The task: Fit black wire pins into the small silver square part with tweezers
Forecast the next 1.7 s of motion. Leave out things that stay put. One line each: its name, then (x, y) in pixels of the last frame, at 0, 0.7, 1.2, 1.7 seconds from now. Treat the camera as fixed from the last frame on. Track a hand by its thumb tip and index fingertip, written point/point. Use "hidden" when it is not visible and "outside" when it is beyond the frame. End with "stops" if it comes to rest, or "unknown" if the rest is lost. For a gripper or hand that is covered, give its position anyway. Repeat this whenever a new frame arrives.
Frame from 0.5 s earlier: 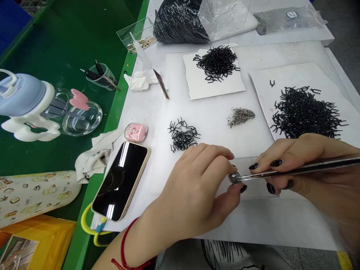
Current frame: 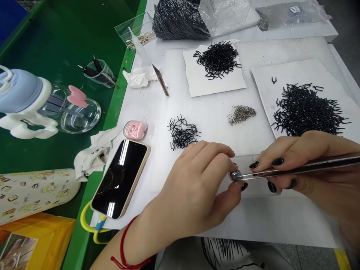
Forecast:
metal tweezers: (301, 169) (295, 163) (293, 165) (299, 159)
right hand: (272, 183)/(281, 173) (270, 174)/(280, 171) (271, 174)/(280, 171) (286, 163)/(295, 154)

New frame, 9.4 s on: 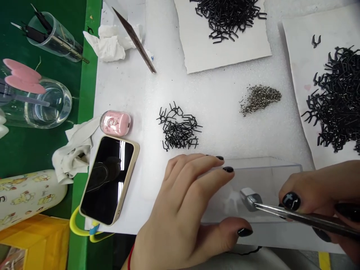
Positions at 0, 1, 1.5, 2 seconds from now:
left hand: (247, 225)/(229, 175) (244, 220)/(233, 175) (243, 220)/(231, 175) (237, 214)/(227, 176)

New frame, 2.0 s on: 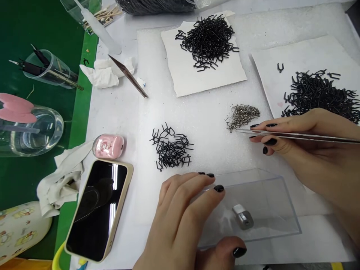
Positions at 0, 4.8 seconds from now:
left hand: (234, 234)/(220, 195) (241, 242)/(222, 193)

